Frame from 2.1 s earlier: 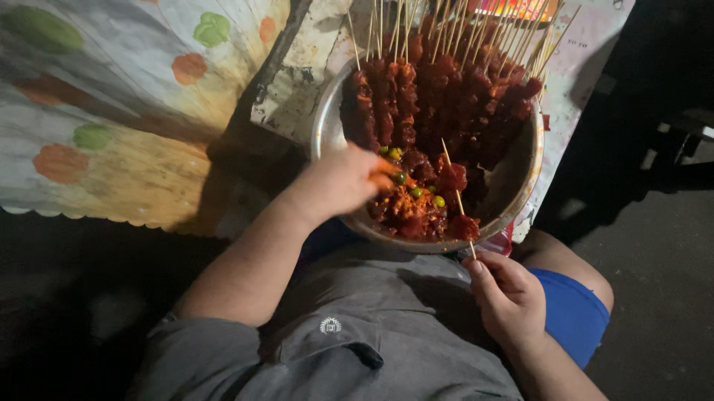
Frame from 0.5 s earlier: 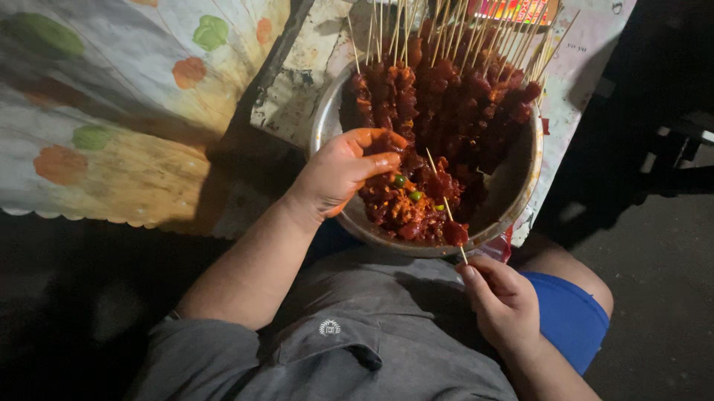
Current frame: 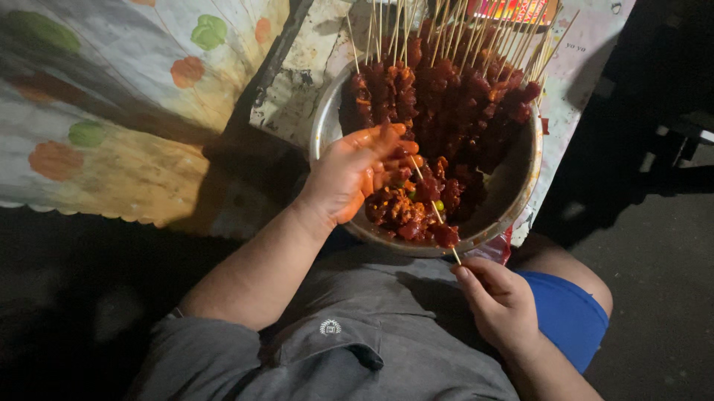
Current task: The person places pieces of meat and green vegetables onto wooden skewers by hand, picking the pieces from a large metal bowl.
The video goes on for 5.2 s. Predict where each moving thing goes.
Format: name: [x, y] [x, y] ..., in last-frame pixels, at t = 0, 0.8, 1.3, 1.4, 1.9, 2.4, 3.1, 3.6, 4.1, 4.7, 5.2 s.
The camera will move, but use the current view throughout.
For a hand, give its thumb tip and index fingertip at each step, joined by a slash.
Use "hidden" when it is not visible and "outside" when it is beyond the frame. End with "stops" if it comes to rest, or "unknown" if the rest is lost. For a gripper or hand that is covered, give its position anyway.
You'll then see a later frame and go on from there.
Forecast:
wooden skewer with meat: [436, 212] [433, 218] [438, 219] [440, 220] [455, 218] [445, 218] [440, 223] [444, 221] [446, 222] [448, 218] [449, 215]
marinated meat piece: [393, 155] [403, 159] [415, 164] [419, 168] [439, 169] [422, 166] [425, 175] [426, 177] [432, 180] [431, 168] [429, 164]
left hand: [387, 139]/[403, 131] [412, 162]/[420, 159] [412, 165]/[426, 168] [411, 165]/[430, 170] [426, 190]/[440, 175] [397, 151]/[419, 133] [412, 154]/[427, 145] [410, 155]/[421, 140] [422, 166]/[435, 147] [442, 188]/[461, 194] [412, 146]/[439, 145]

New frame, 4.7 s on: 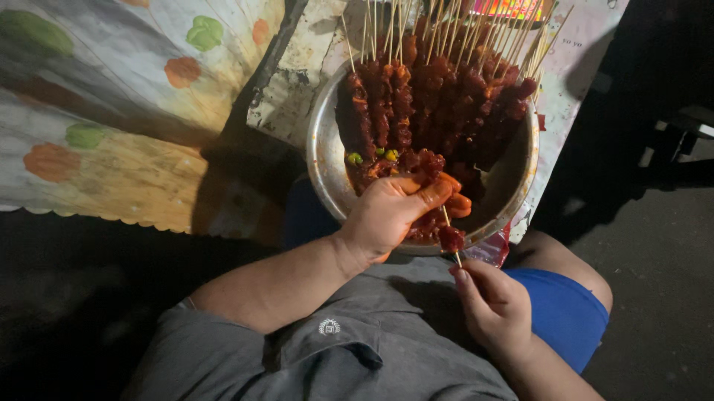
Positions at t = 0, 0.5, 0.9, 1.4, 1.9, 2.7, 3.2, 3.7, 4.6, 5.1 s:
wooden skewer with meat: [445, 216] [446, 213] [443, 213] [455, 205] [453, 201] [459, 202] [445, 208] [430, 214] [438, 216] [443, 217]
marinated meat piece: [427, 166] [425, 162] [434, 190] [452, 194] [450, 190] [456, 190] [441, 197] [425, 204] [435, 207] [441, 212]
marinated meat piece: hidden hidden hidden hidden hidden hidden [395, 149] [395, 147] [413, 162] [434, 184]
left hand: [438, 186]/[457, 192] [407, 145]/[435, 143] [435, 174]/[453, 184] [384, 151]/[382, 133] [352, 190]/[352, 193] [372, 241]/[361, 225] [397, 149]/[407, 141] [389, 134]/[406, 138] [406, 155]/[427, 155] [433, 187]/[448, 179]
right hand: [461, 275]/[457, 271] [463, 274]/[458, 269] [460, 275]/[456, 270] [472, 271]/[465, 264] [471, 269]/[463, 264] [475, 271]/[468, 262] [466, 275]/[459, 271] [455, 276]/[451, 271] stops

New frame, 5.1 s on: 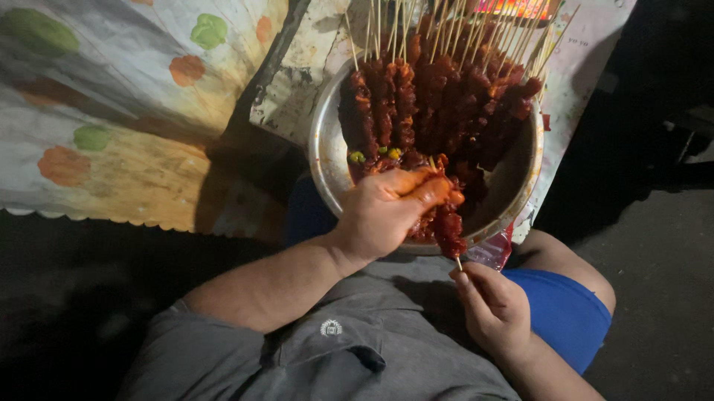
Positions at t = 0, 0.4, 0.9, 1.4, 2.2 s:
wooden skewer with meat: [446, 217] [450, 205] [447, 203] [444, 204] [443, 209]
marinated meat piece: [437, 184] [440, 171] [436, 168] stops
left hand: [436, 187]/[451, 180] [458, 218]/[467, 207] [460, 231]/[468, 221] [450, 206]/[463, 217] [435, 168]/[453, 187]

